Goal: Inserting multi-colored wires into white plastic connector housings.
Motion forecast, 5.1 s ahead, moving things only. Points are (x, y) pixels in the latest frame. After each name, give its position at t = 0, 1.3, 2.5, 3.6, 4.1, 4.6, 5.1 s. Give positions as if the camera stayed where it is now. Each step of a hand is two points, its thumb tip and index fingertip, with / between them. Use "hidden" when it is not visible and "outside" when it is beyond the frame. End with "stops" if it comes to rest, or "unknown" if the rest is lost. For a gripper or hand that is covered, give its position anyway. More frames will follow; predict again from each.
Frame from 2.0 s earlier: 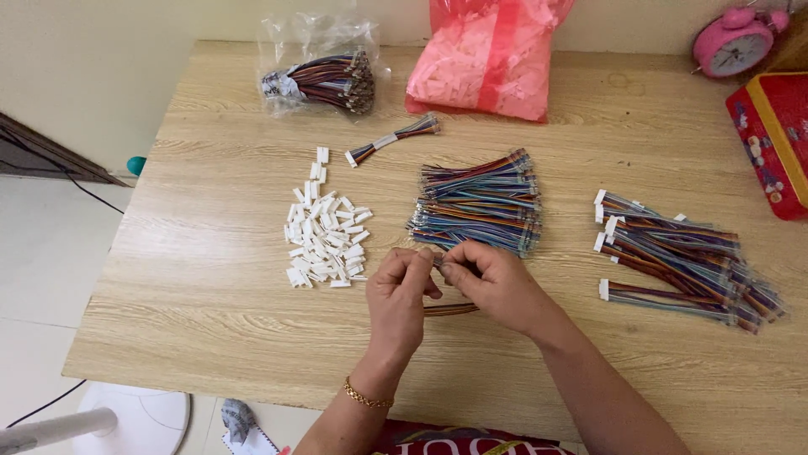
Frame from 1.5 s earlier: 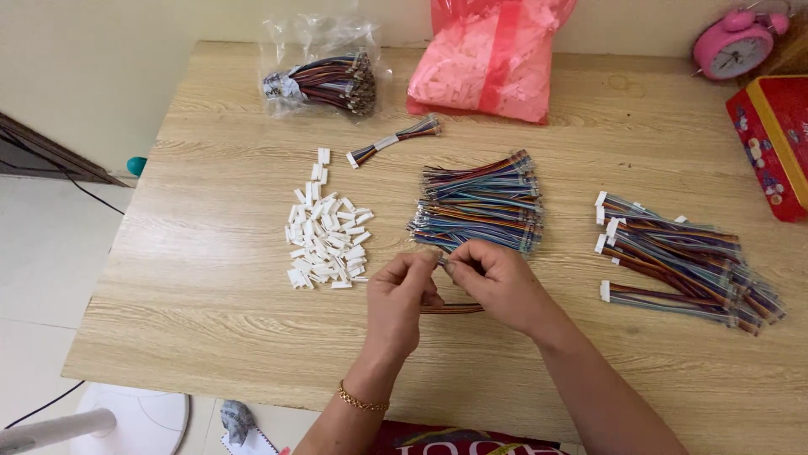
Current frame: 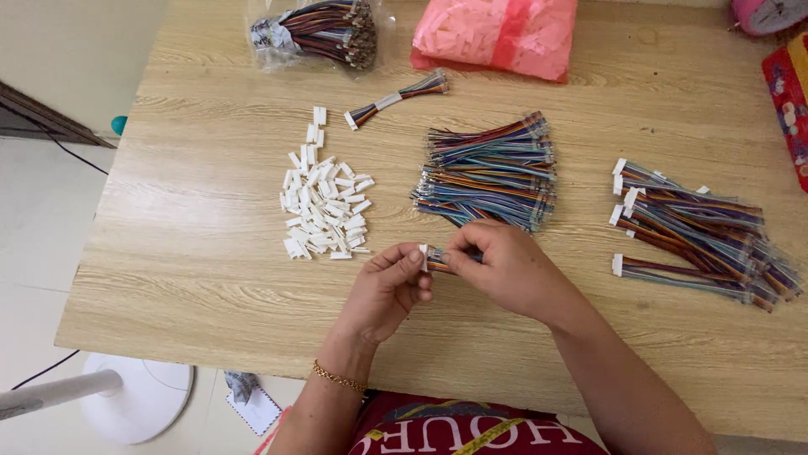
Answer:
left hand: (414, 252)/(425, 254) (415, 254)/(426, 260) (422, 257)/(431, 253) (429, 258)/(438, 252) stops

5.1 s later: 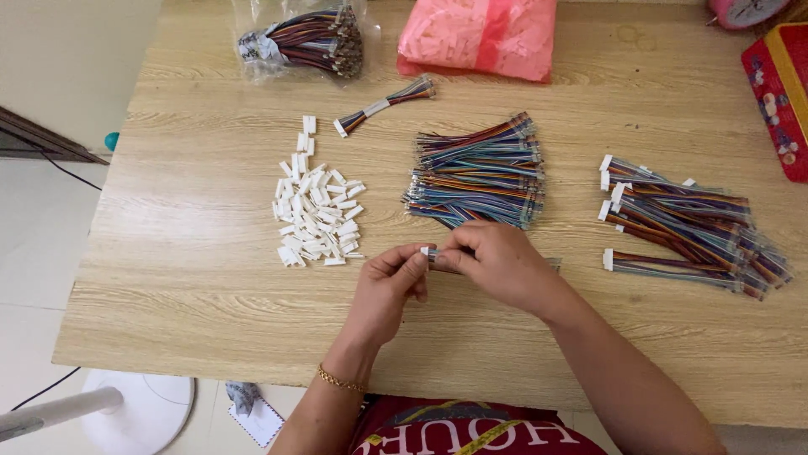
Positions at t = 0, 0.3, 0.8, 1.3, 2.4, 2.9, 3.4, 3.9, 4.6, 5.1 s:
multi-colored wire harness with white connector: (436, 258) (436, 260) (438, 261) (574, 204) hidden hidden hidden (684, 227) stops
bunch of multi-colored wires: hidden hidden hidden hidden (471, 150) (488, 127) (482, 126) (449, 171) (411, 226) (409, 203)
left hand: (423, 257)/(433, 253) (420, 253)/(432, 248) (425, 261)/(436, 257) (410, 248)/(414, 232) (428, 267)/(435, 253) (440, 265)/(445, 251) (458, 281)/(464, 263) (522, 195)/(509, 161) (446, 221)/(437, 178) (427, 204)/(429, 184)
right hand: (436, 261)/(446, 255) (438, 259)/(444, 257) (441, 258)/(446, 258) (560, 207)/(567, 211) (507, 158)/(506, 143) (524, 115)/(522, 98) (519, 89)/(518, 73) (371, 140)/(365, 131) (474, 174)/(466, 164) (461, 223)/(454, 209)

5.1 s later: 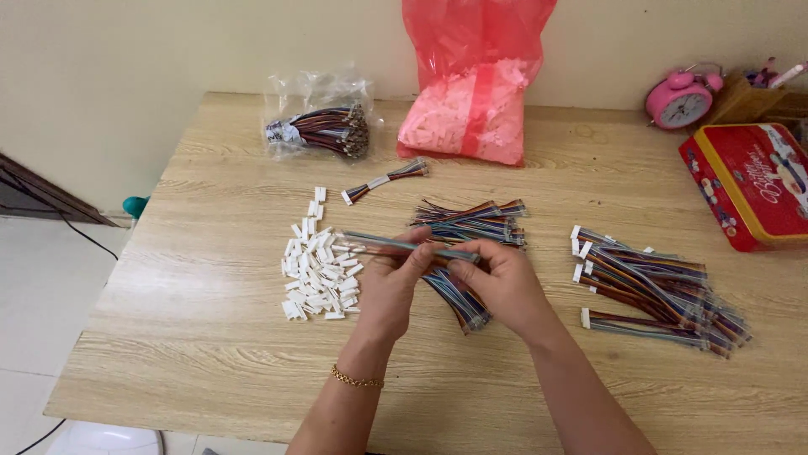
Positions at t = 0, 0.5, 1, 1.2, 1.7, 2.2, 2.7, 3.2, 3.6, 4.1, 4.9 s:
bunch of multi-colored wires: (410, 248) (410, 237) (408, 241) (421, 244) (437, 253) (429, 256) (431, 263) stops
left hand: (427, 248)/(428, 232) (440, 256)/(446, 258) (426, 251)/(434, 257) (411, 245)/(420, 250) (393, 238)/(400, 240) (426, 255)/(433, 258) (427, 260)/(433, 261) (426, 261)/(432, 253) (424, 260)/(429, 255) (426, 265)/(432, 259) (431, 270)/(435, 261)
right hand: (454, 267)/(448, 255) (455, 260)/(450, 250) (454, 263)/(452, 249) (462, 263)/(460, 248) (486, 270)/(482, 256) (440, 262)/(438, 250) (440, 269)/(432, 259) (441, 277)/(434, 270) (442, 282)/(436, 276) (435, 275)/(428, 276) (438, 274)/(430, 275)

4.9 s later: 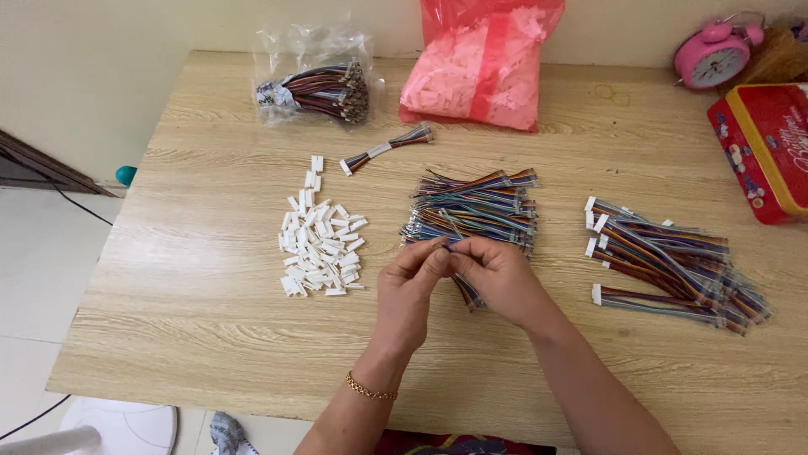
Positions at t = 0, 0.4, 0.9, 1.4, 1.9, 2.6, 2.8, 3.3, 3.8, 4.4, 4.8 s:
bunch of multi-colored wires: (449, 248) (450, 249) (446, 262) (438, 273) (440, 279) (444, 281) stops
left hand: (443, 254)/(448, 245) (439, 254)/(443, 257) (436, 259)/(441, 267) (421, 272)/(420, 266) (362, 288)/(366, 283) (412, 279)/(416, 270) (409, 276)/(414, 257) (409, 279)/(416, 259) stops
right hand: (450, 257)/(442, 258) (448, 260)/(441, 261) (450, 272)/(440, 274) (445, 278)/(442, 282) (442, 279)/(442, 289) (447, 283)/(448, 292) (445, 285)/(451, 295) (441, 287)/(448, 293) stops

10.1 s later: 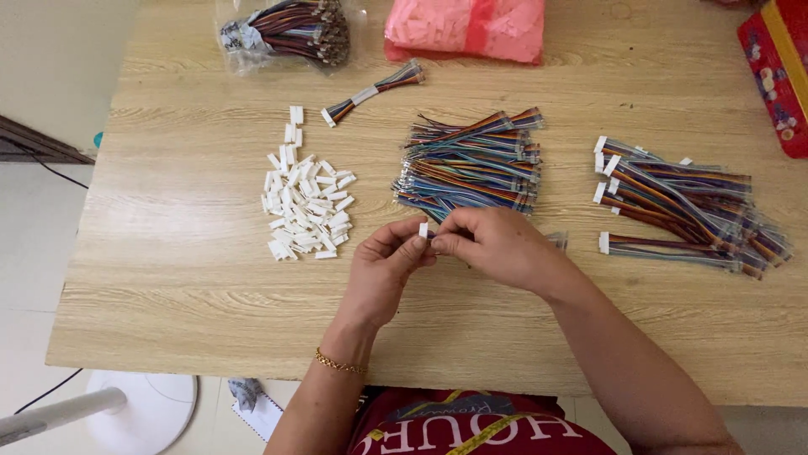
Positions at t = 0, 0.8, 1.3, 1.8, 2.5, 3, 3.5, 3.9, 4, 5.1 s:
bunch of multi-colored wires: (441, 235) (441, 234) (440, 237) (452, 232) (445, 214) (427, 215) (431, 214) (439, 228) (444, 231) (443, 238)
white plastic connector housing: (423, 230) (424, 230) (423, 232) (412, 221) (389, 229) (369, 236) (341, 246) (322, 253) (323, 253) hidden
left hand: (417, 239)/(424, 223) (418, 238)/(427, 230) (420, 241)/(428, 234) (407, 230)/(415, 222) (371, 227)/(379, 216) (457, 231)/(460, 227) (442, 218)/(451, 217) (391, 205)/(403, 211) (384, 206)/(396, 209) (418, 221)/(430, 218)
right hand: (439, 239)/(442, 239) (435, 245)/(441, 242) (434, 242)/(440, 245) (447, 230)/(449, 227) (479, 195)/(477, 205) (458, 217)/(457, 225) (459, 222)/(462, 226) (492, 225)/(490, 230) (500, 226)/(498, 235) (451, 230)/(453, 232)

